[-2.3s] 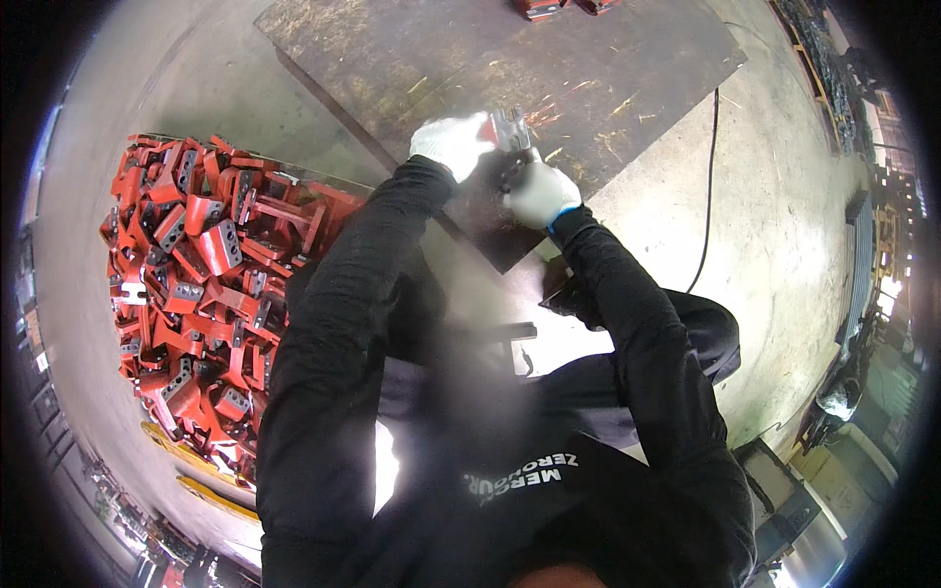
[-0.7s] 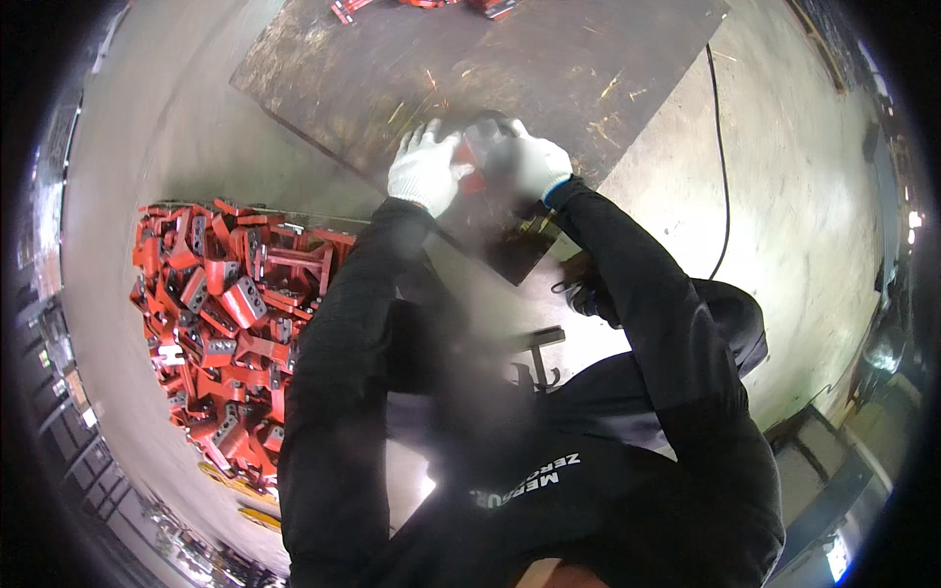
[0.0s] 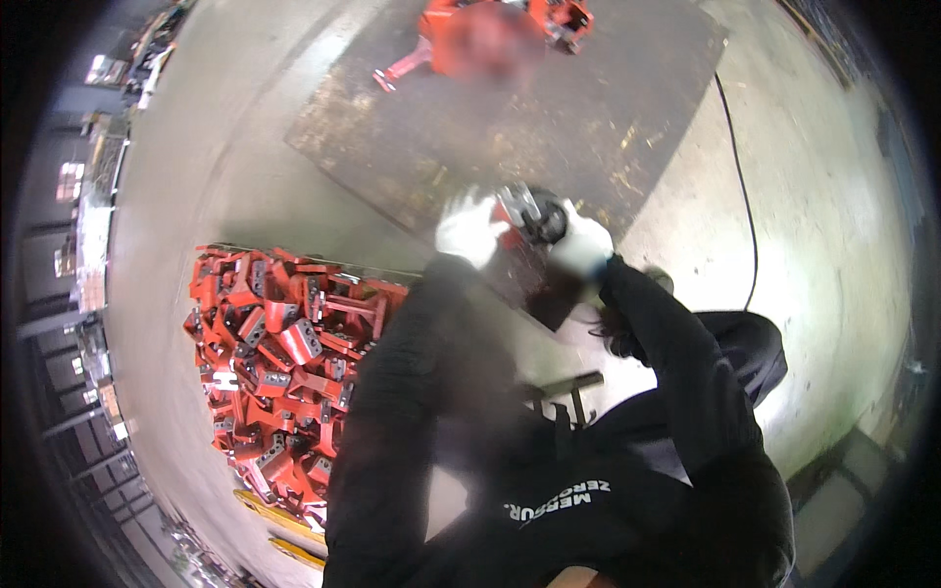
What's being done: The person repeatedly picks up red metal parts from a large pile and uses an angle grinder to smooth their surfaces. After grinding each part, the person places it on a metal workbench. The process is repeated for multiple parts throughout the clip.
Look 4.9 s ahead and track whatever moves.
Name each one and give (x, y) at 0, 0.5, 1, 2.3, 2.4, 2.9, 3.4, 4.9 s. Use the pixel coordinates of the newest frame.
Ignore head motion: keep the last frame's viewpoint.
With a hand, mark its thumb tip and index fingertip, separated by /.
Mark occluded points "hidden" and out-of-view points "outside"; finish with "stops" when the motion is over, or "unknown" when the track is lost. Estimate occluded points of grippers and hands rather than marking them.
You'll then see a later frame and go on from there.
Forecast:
angle grinder: (545, 219) (657, 190) (710, 186) (670, 201) (681, 204) (689, 198) (714, 203) (666, 222)
red metal bracket: (512, 215) (506, 207) (405, 64) (377, 78) stops
left hand: (503, 225)/(488, 195) (495, 215)/(480, 199) (415, 106)/(406, 87) (309, 403)/(306, 389) (304, 396)/(304, 389) (299, 398)/(301, 392) (298, 408)/(299, 403) (261, 357)/(241, 373)
right hand: (546, 243)/(560, 204) (642, 172)/(667, 162) (712, 140)/(703, 150) (657, 149)/(656, 154) (673, 150)/(669, 156) (676, 147)/(674, 151) (708, 160)/(702, 154) (659, 182)/(664, 190)

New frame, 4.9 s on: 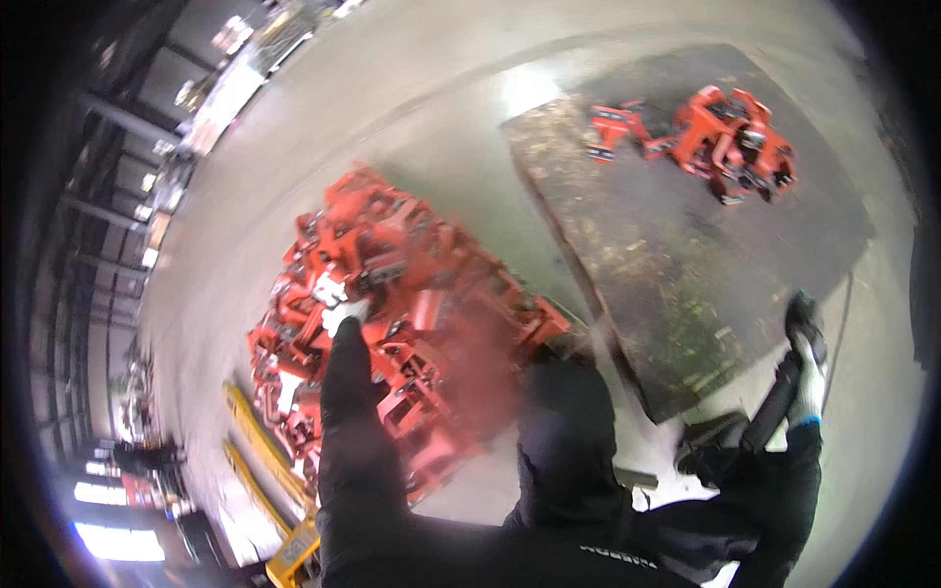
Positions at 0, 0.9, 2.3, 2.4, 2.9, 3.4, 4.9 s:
angle grinder: (788, 367) (773, 363) (754, 379) (752, 379) (756, 368) stops
red metal bracket: (368, 282) (644, 270) (684, 275) (680, 263) (684, 277) (685, 274) (685, 285)
left hand: (366, 305)/(334, 306) (617, 282)/(621, 251) (669, 289)/(667, 258) (666, 279)/(661, 250) (674, 293)/(666, 257) (672, 289)/(668, 254) (673, 299)/(673, 263)
right hand: (798, 334)/(796, 342) (776, 333)/(790, 317) (760, 350)/(749, 332) (759, 349)/(751, 337) (751, 346)/(764, 321) stops

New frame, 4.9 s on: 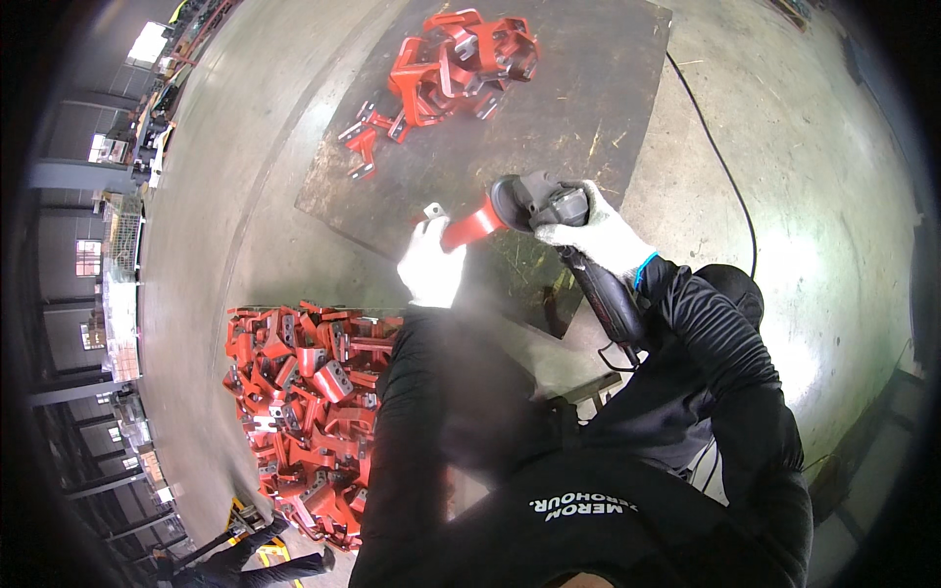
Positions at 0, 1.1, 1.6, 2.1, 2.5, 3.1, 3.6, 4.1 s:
angle grinder: (576, 244) (577, 247) (582, 248) (587, 234) (574, 217) (565, 193) (530, 191) (532, 191)
red metal bracket: (468, 225) (466, 228) (466, 226) (457, 232) (503, 245) (502, 229) (531, 237) (524, 236)
left hand: (467, 244)/(442, 218) (464, 243)/(443, 221) (459, 242)/(436, 220) (452, 234)/(426, 221) (489, 239)/(484, 228) (474, 231)/(490, 221) (498, 228)/(519, 226) (493, 230)/(509, 224)
right hand: (543, 237)/(559, 194) (544, 238)/(555, 193) (557, 221)/(563, 196) (554, 210)/(573, 178) (545, 206)/(569, 166) (552, 216)/(575, 158) (545, 232)/(547, 176) (545, 229)/(548, 175)

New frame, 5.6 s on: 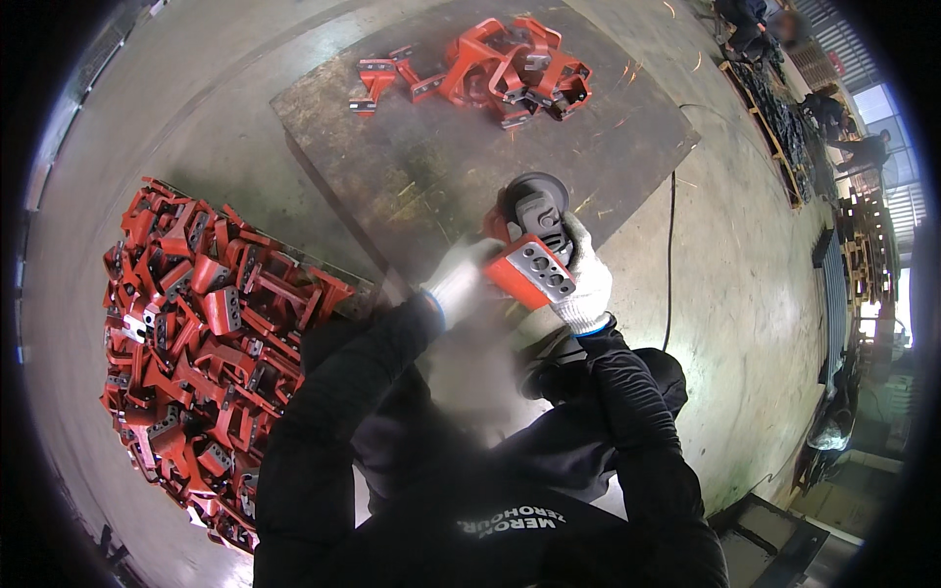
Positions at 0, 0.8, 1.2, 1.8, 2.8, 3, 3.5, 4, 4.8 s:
angle grinder: (541, 218) (523, 255) (542, 251) (543, 270) (537, 236) (538, 239) (539, 246) (535, 251) (577, 248)
red metal bracket: (519, 263) (419, 204) (421, 203) (438, 211) (459, 216) (458, 213) (448, 201) (436, 196) (449, 219)
left hand: (493, 242)/(508, 243) (413, 201)/(394, 193) (412, 201)/(396, 189) (412, 198)/(426, 198) (448, 202)/(460, 208) (444, 201)/(456, 205) (424, 192)/(439, 199) (417, 185)/(433, 196) (447, 219)/(438, 202)
right hand: (534, 260)/(567, 214) (508, 290)/(543, 237) (524, 274)/(555, 232) (528, 274)/(544, 235) (512, 258)/(554, 218) (515, 259)/(558, 219) (518, 272)/(557, 232) (513, 287)/(552, 232) (555, 259)/(595, 233)

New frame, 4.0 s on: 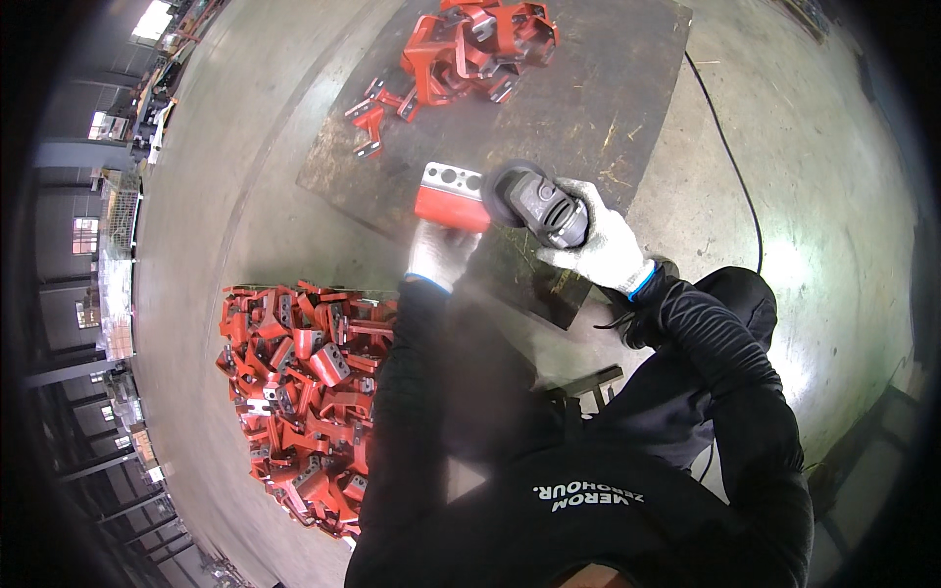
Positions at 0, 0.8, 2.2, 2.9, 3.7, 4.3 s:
angle grinder: (551, 212) (598, 187) (565, 241) (553, 247) (530, 230) (545, 256)
red metal bracket: (453, 200) (485, 210) (501, 232) (505, 222) stops
left hand: (431, 199)/(451, 201) (483, 210)/(468, 199) (485, 244)/(472, 224) (502, 236)/(482, 216) stops
right hand: (544, 255)/(562, 185) (579, 209)/(613, 163) (532, 225)/(559, 194) (551, 271)/(559, 235) (515, 249)/(519, 214) (542, 277)/(539, 240)

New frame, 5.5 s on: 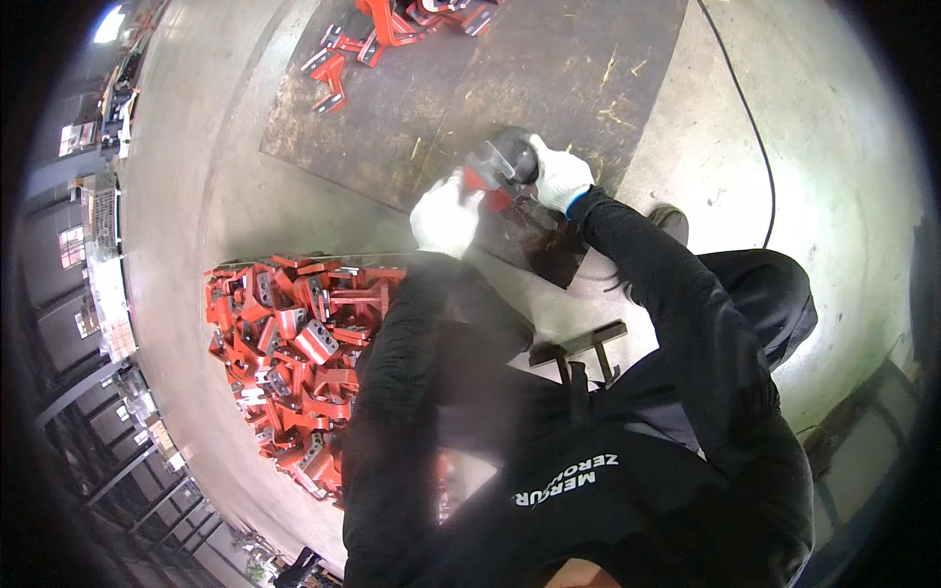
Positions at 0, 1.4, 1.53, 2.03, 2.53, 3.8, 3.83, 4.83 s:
angle grinder: (518, 162) (619, 153) (650, 139) (707, 120) (695, 135) (675, 149) (674, 148) (598, 187)
red metal bracket: (487, 179) (493, 180) (495, 184) (399, 1) outside stops
red metal bracket: hidden hidden hidden hidden hidden (337, 408) (335, 411) (455, 161)
left hand: (478, 192)/(456, 168) (480, 196)/(453, 169) (484, 195)/(462, 173) (396, 14)/(338, 0) (329, 243)/(313, 242) (340, 426)/(333, 411) (339, 430)/(329, 413) (445, 184)/(419, 146)
right hand: (523, 188)/(527, 140) (590, 113)/(620, 98) (635, 85)/(641, 87) (718, 62)/(718, 74) (692, 61)/(672, 61) (660, 97)/(659, 106) (653, 95)/(652, 103) (574, 138)/(581, 123)

